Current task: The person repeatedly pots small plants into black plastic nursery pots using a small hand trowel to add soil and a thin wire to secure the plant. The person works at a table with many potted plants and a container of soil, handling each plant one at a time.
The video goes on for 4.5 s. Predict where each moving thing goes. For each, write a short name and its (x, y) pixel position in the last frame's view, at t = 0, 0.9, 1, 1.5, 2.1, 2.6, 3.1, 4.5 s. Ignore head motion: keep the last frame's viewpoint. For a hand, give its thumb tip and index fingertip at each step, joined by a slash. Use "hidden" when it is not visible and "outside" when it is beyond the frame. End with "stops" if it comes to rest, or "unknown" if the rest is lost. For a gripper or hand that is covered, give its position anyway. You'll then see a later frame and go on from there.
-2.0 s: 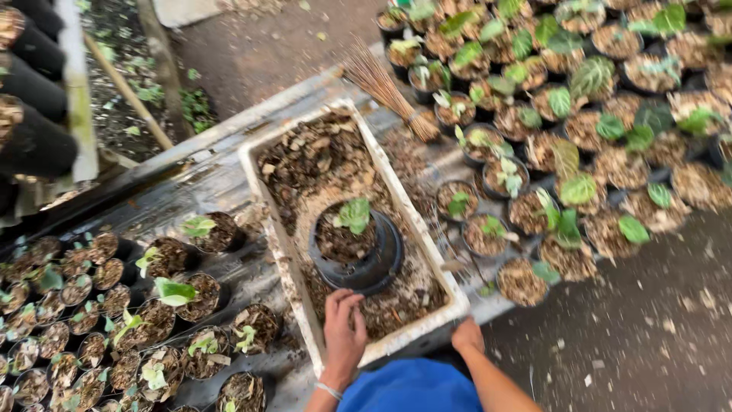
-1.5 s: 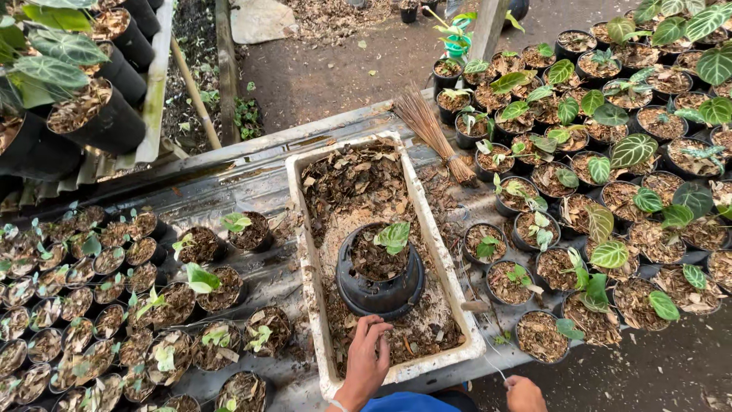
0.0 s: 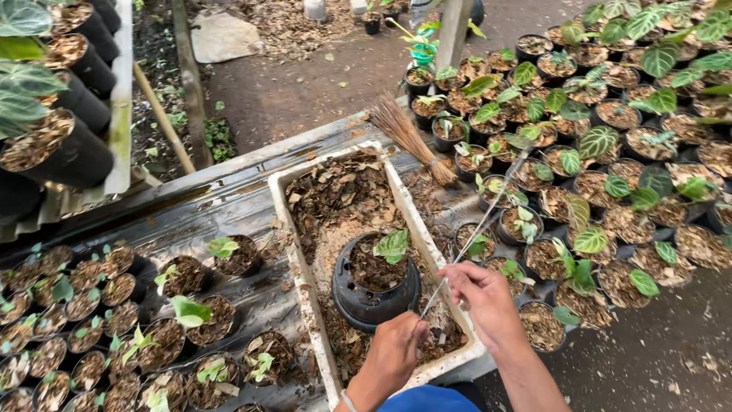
thin wire hanger: (476, 232) (441, 283) (434, 289) (427, 299) (430, 294) (336, 344) (335, 347) (426, 386)
left hand: (423, 323)/(416, 336) (389, 339)/(390, 342) (404, 326)/(405, 330) (417, 312)/(424, 307) (421, 300)/(420, 301) (412, 300)/(413, 292) (409, 290)/(411, 282) (369, 332)/(349, 317)
right hand: (451, 272)/(439, 274) (469, 269)/(460, 268) (438, 282)/(428, 282) (440, 291)/(431, 287) (433, 306)/(430, 283) (427, 300)/(426, 286) (419, 288)/(423, 280) (399, 307)/(395, 306)

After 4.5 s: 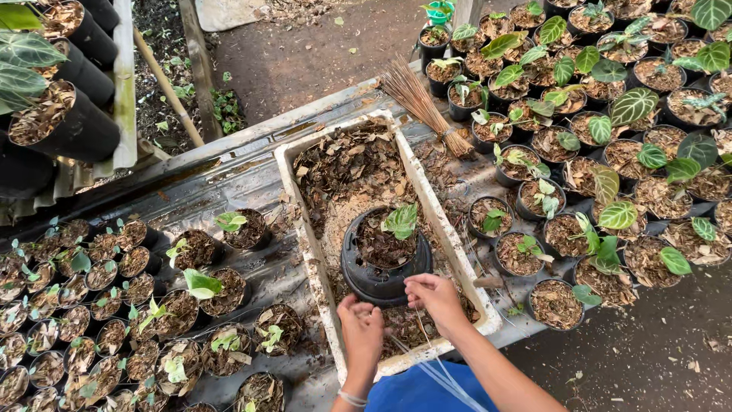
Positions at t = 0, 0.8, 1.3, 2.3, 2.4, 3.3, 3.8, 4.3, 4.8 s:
thin wire hanger: (436, 362) (478, 352) (427, 350) (404, 268) (405, 266) (407, 191) (382, 200) (381, 191) (384, 192)
left hand: (377, 308)/(358, 292) (388, 261)/(391, 259) (394, 271)/(394, 262) (395, 266)/(393, 262) (397, 264)/(394, 262) (392, 260)/(394, 245) (399, 256)/(397, 252) stops
right hand: (410, 283)/(405, 282) (402, 261)/(399, 264) (403, 277)/(410, 266) (408, 264)/(407, 257) (409, 262)/(408, 255) (407, 260)/(410, 254) (408, 268)/(409, 255) (413, 263)/(410, 255) (410, 257)/(410, 250)

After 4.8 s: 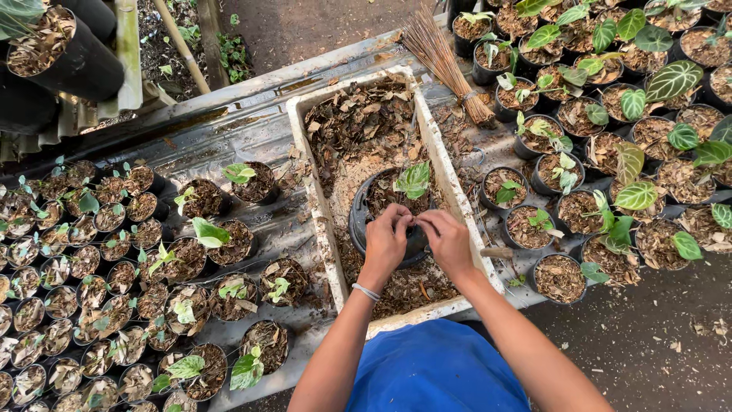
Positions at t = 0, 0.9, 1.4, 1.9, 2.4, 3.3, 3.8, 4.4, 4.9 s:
small black pot with seedling: (398, 199) (400, 199) (391, 194) (388, 195) (393, 195) (389, 188) stops
thin wire hanger: (409, 149) (409, 115) (408, 94) stops
wooden-handled knife: (495, 252) hidden hidden hidden (494, 233) (428, 231) (422, 218) (422, 211) (422, 205)
left hand: (406, 216)/(406, 214) (378, 225)/(380, 218) (401, 226)/(398, 218) (395, 227)/(394, 221) (400, 229)/(398, 222) (398, 208)/(398, 203) (397, 195)/(401, 188) (400, 194)/(403, 187) (399, 189)/(403, 182)
right hand: (420, 222)/(421, 215) (449, 218)/(455, 203) (482, 255)/(492, 261) (485, 254)/(495, 262) (504, 231)/(505, 237) (435, 248)/(438, 227) (426, 234)/(429, 210) (424, 219)/(429, 201) (427, 214)/(429, 207)

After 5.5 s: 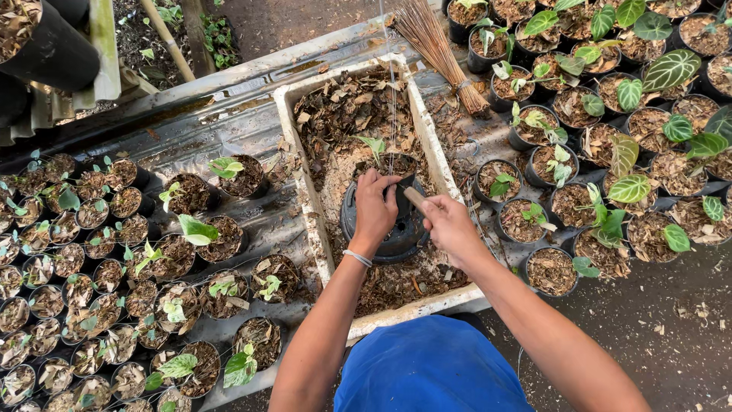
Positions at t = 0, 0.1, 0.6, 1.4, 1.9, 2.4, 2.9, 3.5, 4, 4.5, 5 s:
thin wire hanger: (393, 103) (393, 103) (393, 103) (393, 103) (393, 103) (393, 103) (393, 103) (393, 103) (438, 121) (387, 125) (412, 170)
wooden-handled knife: (415, 198) (416, 199) (416, 199) (411, 195) (425, 202) (485, 252) (485, 252) hidden hidden hidden hidden
left hand: (393, 187)/(397, 179) (392, 187)/(397, 179) (394, 188)/(400, 180) (390, 185)/(396, 177) (399, 188)/(403, 181) (400, 192)/(404, 187) (397, 195)/(400, 187) (399, 196)/(402, 189) (397, 201)/(399, 199) (403, 205)/(399, 200) (404, 203)/(400, 202)
right hand: (422, 205)/(418, 202) (424, 211)/(423, 203) (423, 206)/(424, 205) (417, 204)/(420, 196) (438, 207)/(432, 211) (482, 252)/(490, 248) (479, 250)/(490, 254) (452, 222)/(465, 210) (402, 187)/(399, 186) (409, 193)/(407, 194) (409, 194)/(409, 197)

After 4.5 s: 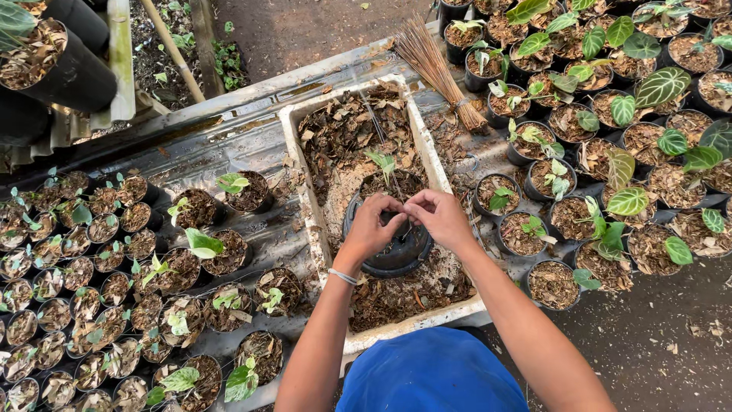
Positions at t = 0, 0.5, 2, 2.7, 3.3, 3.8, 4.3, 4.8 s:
small black pot with seedling: (392, 193) (392, 194) (391, 219) (392, 226) stops
thin wire hanger: (380, 137) (404, 178) hidden (406, 166) (384, 137) (395, 193) (376, 153) (378, 157)
left hand: (403, 218)/(399, 212) (404, 216)/(400, 214) (376, 241)/(372, 238) (401, 162)/(406, 159) (394, 168)/(404, 164) (396, 186)/(402, 176) (391, 196)/(399, 182) (397, 201)/(400, 190)
right hand: (408, 206)/(407, 207) (409, 207)/(408, 209) (470, 232)/(465, 226) (438, 241)/(435, 236) (418, 250)/(414, 246) (422, 234)/(426, 220) (458, 230)/(454, 223) (476, 225)/(472, 217)

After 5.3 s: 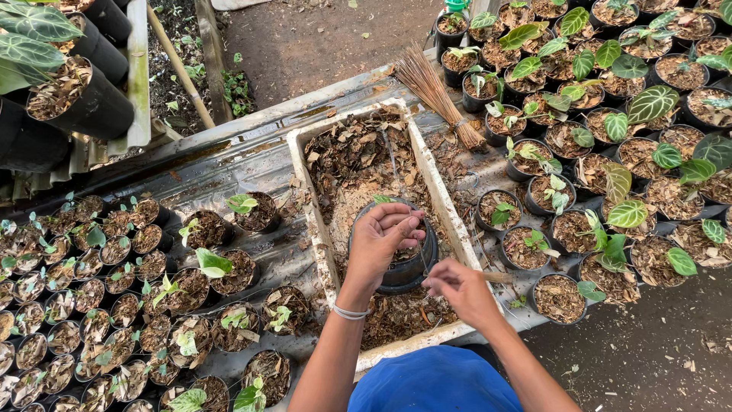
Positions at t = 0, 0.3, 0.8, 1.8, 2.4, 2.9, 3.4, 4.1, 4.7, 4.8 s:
small black pot with seedling: (396, 246) (396, 246) (396, 246) (396, 246) (396, 246) (396, 246) (394, 235) (392, 226) stops
thin wire hanger: (408, 209) (405, 217) (403, 217) (381, 206) (368, 209) (363, 210) (369, 190) (376, 165) (369, 177) (369, 174)
left hand: (412, 219)/(409, 212) (412, 224)/(413, 220) (414, 228)/(414, 222) (404, 229)/(398, 243) (359, 219)/(364, 217) (366, 222)/(364, 213) (400, 270)/(398, 261) (391, 247)/(390, 241) (397, 247)/(393, 244) (398, 248)/(394, 245)
right hand: (429, 281)/(427, 279) (433, 284)/(417, 293) (458, 264)/(446, 265) (479, 248)/(468, 246) (476, 246)/(465, 242) (441, 299)/(437, 296) (424, 280)/(423, 273) (414, 252)/(424, 252) (408, 250)/(416, 251) (409, 249)/(417, 252)

